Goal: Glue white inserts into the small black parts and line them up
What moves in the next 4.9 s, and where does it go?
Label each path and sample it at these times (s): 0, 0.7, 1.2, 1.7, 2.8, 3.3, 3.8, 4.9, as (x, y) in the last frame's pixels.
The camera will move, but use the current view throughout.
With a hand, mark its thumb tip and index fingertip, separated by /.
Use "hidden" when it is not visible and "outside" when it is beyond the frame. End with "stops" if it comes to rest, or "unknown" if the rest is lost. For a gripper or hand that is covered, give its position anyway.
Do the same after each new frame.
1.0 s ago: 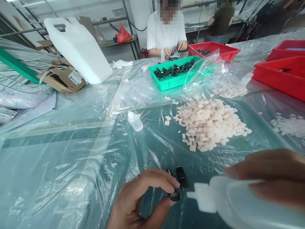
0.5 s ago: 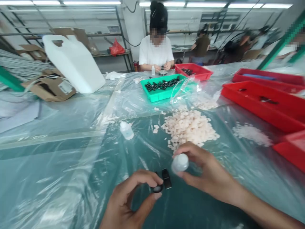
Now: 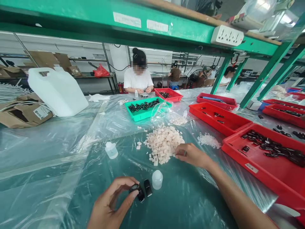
small black plastic part: (137, 195) (136, 206) (139, 215) (138, 221) hidden hidden (145, 217) (144, 228)
small white insert: hidden (172, 181) (151, 208) (146, 212) hidden hidden (155, 212) hidden
right hand: (173, 154)/(175, 154) (171, 179)/(171, 177) (158, 211)/(148, 204) (156, 217)/(146, 218) (198, 144)/(198, 140) (197, 146)/(196, 142) (173, 193)/(171, 198) unknown

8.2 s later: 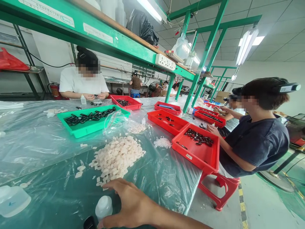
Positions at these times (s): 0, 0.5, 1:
translucent glue squeeze bottle: (104, 209) (91, 192) (91, 208)
right hand: outside/(101, 189) (84, 223)/(89, 177) (89, 219)/(86, 200)

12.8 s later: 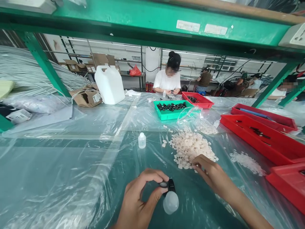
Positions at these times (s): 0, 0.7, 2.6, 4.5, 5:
small black plastic part: (163, 186) (165, 186) hidden (167, 201) (176, 204)
left hand: (164, 183)/(164, 183) (168, 188)/(171, 185) unknown
right hand: (195, 165)/(192, 168) (182, 185)/(179, 181) (229, 163)/(229, 165) unknown

